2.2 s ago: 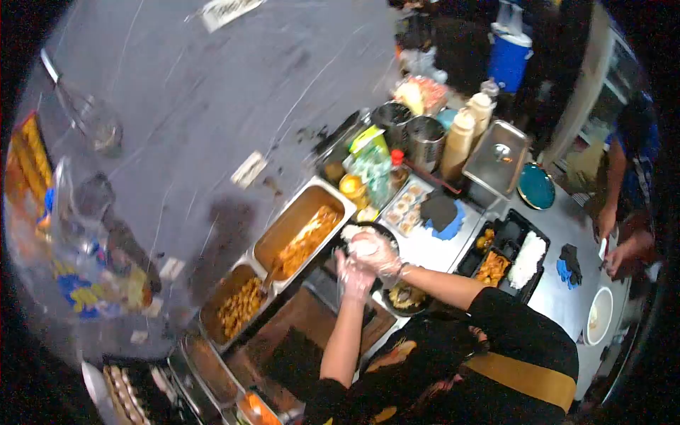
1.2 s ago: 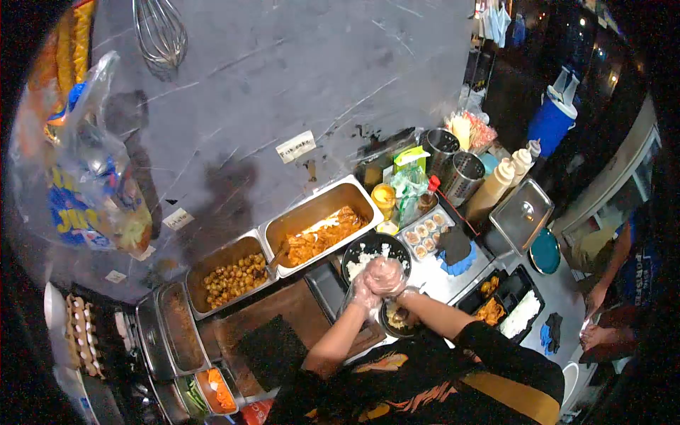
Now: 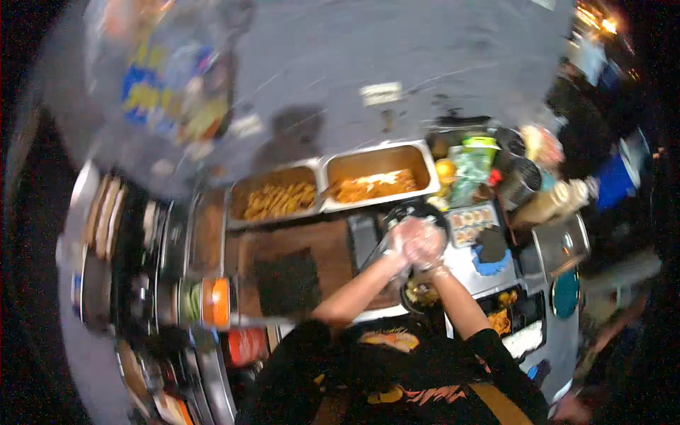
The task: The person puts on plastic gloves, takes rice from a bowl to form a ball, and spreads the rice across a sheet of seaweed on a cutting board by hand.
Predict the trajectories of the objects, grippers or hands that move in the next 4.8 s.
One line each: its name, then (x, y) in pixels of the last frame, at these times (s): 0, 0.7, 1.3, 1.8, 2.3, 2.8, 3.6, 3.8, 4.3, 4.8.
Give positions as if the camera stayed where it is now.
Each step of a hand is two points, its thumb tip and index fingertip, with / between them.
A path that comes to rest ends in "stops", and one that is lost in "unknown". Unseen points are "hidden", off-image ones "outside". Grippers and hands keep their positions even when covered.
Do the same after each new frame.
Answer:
portion of white rice: (412, 242) (326, 280) (236, 313) (254, 326) (336, 298) (326, 294) (261, 307) (260, 303) (264, 302) (300, 276)
left hand: (402, 221)/(417, 221) (297, 264)/(322, 251) (233, 270)/(262, 282) (253, 274)/(283, 293) (317, 255)/(348, 281) (328, 274)/(339, 263) (254, 290)/(267, 285) (256, 284)/(268, 281) (265, 290)/(279, 285) (262, 278)/(250, 267)
right hand: (407, 237)/(407, 223) (324, 281)/(326, 267) (233, 299)/(227, 290) (261, 317)/(252, 309) (373, 248)/(374, 246) (321, 291)/(314, 275) (247, 304)/(243, 295) (247, 296)/(247, 289) (245, 297)/(242, 289) (302, 259)/(295, 259)

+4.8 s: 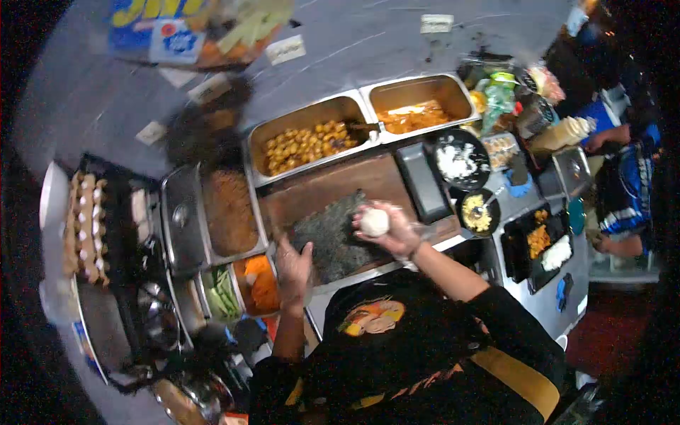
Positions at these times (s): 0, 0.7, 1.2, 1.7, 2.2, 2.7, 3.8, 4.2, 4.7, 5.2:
portion of white rice: (374, 222) (369, 245) (373, 235) (363, 236) (354, 237) (344, 238) (345, 229) stops
dark seaweed sheet: (337, 237) (349, 233) (348, 229) (340, 229) (335, 225) (334, 226) (337, 223) (344, 234) (336, 225) (329, 221)
left hand: (311, 239)/(290, 229) (327, 230)/(297, 214) (323, 221)/(299, 208) (310, 226)/(289, 215) (307, 232)/(284, 220) (316, 235)/(293, 222) (319, 221)/(320, 217) (322, 222)/(321, 219) (323, 246)/(320, 239) (296, 247)/(290, 239)
right hand: (373, 201)/(363, 204) (357, 238)/(359, 234) (360, 234)/(364, 229) (336, 238)/(324, 218) (318, 230)/(311, 202) (308, 217)/(302, 186) (316, 199)/(315, 175) (322, 183)/(323, 174) (304, 228)/(290, 210) (295, 239)/(275, 219)

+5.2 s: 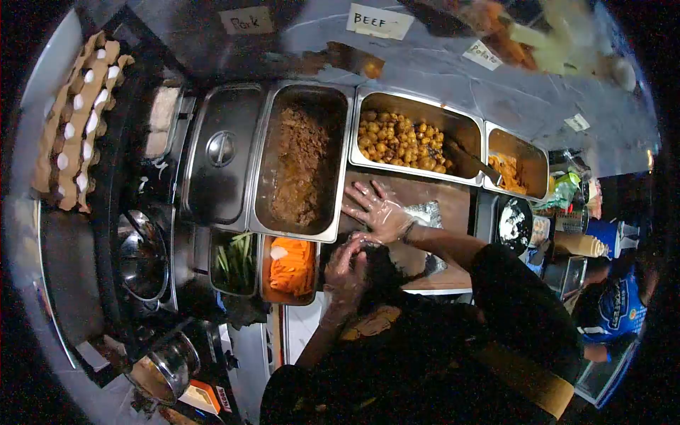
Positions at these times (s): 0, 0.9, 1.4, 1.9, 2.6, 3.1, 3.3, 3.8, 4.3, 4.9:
dark seaweed sheet: (405, 236) (414, 242) (417, 241) (412, 249) (406, 235) (406, 237) (404, 252) (412, 246) (408, 250) (406, 244)
left hand: (363, 250)/(358, 238) (439, 222)/(443, 187) (453, 227)/(464, 192) (438, 206)/(435, 203) (369, 273)/(370, 262) (372, 261)/(360, 242) (390, 257)/(374, 224) (444, 231)/(449, 197) (462, 205)/(461, 191) (357, 269)/(370, 263)
right hand: (356, 235)/(342, 203) (481, 250)/(468, 241) (479, 256)/(472, 245) (479, 253)/(471, 260) (367, 223)/(367, 190) (354, 197)/(355, 170) (406, 186)/(399, 173) (476, 261)/(470, 253) (450, 257)/(447, 264) unknown

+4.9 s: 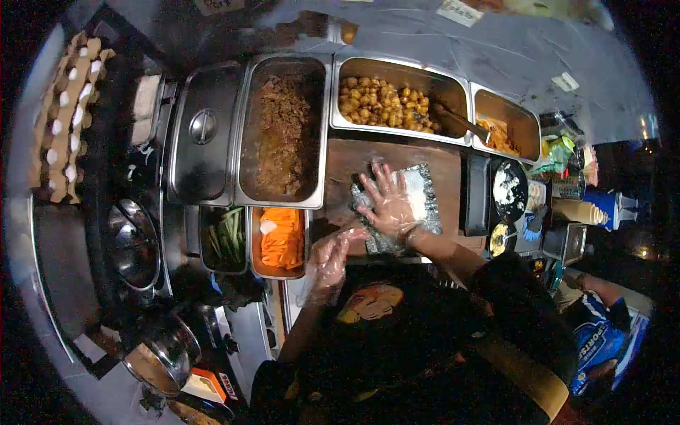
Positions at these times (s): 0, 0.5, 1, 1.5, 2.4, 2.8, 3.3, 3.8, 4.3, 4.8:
left hand: (346, 235)/(359, 228) (353, 241)/(356, 233) (407, 231)/(391, 193) (452, 208)/(440, 168) (334, 240)/(351, 229) (327, 252)/(339, 232) (389, 235)/(373, 205) (438, 185)/(433, 147) (456, 169)/(454, 152) (346, 234)/(359, 229)

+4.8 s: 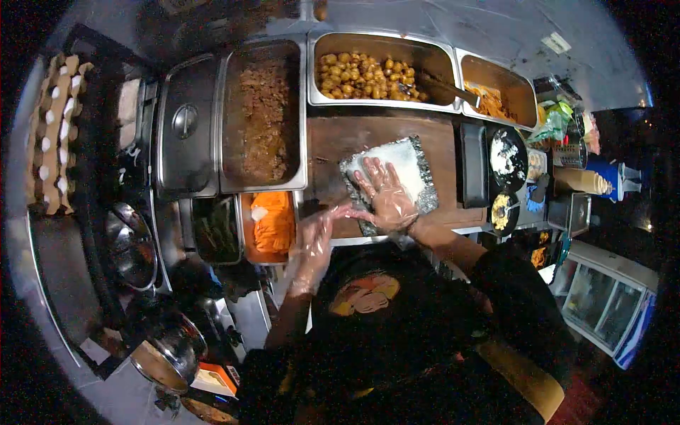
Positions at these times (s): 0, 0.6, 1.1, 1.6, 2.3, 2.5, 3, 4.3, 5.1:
portion of white rice: (391, 178) (386, 177) (387, 184) (407, 171) (403, 178) (405, 183) (393, 176) (393, 173) (411, 175)
dark seaweed sheet: (389, 184) (382, 179) (387, 187) (412, 176) (409, 182) (406, 188) (394, 183) (391, 179) (416, 177)
left hand: (332, 213)/(347, 206) (318, 231)/(331, 212) (404, 221)/(391, 180) (442, 219)/(456, 181) (453, 182)/(446, 176) (368, 187)/(370, 180) (324, 266)/(330, 250) (322, 245)/(331, 229) (430, 190)/(434, 148)
right hand: (355, 211)/(357, 168) (318, 158)/(314, 125) (417, 144)/(407, 134) (479, 232)/(475, 223) (458, 217)/(455, 219) (436, 192)/(434, 184) (389, 228)/(357, 208) (355, 206)/(335, 170) (482, 211)/(478, 203)

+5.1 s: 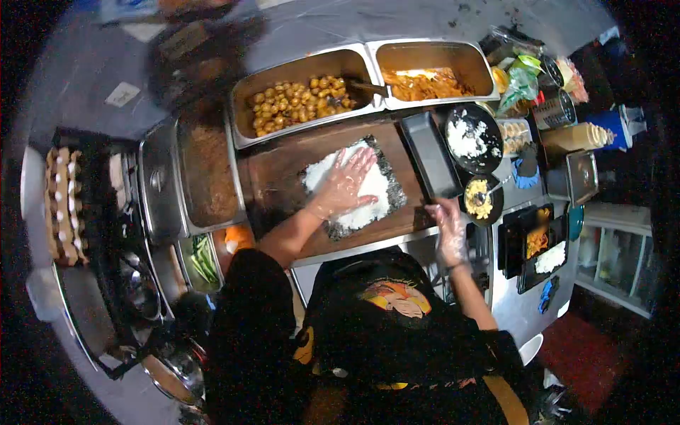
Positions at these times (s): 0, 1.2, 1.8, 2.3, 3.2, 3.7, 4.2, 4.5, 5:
portion of white rice: (348, 187) (352, 194) (350, 189) (345, 198) (352, 201) (344, 193) (342, 201) (341, 208) (340, 202)
dark seaweed sheet: (352, 188) (353, 197) (345, 196) (344, 196) (351, 201) (342, 195) (338, 201) (341, 208) (341, 202)
left hand: (377, 197)/(369, 153) (359, 157)/(372, 147) (309, 244)/(295, 231) (314, 208)/(301, 204) (333, 230)/(331, 243) (300, 226)/(306, 228) (301, 237)/(300, 232) (309, 233)/(304, 224) (333, 221)/(320, 201)
right hand: (437, 207)/(435, 198) (399, 194)/(409, 183) (288, 205)/(282, 201) (311, 186)/(315, 149) (341, 206)/(343, 181) (290, 214)/(286, 181) (267, 192)/(262, 164) (335, 154)/(335, 137) (307, 174)/(305, 141)

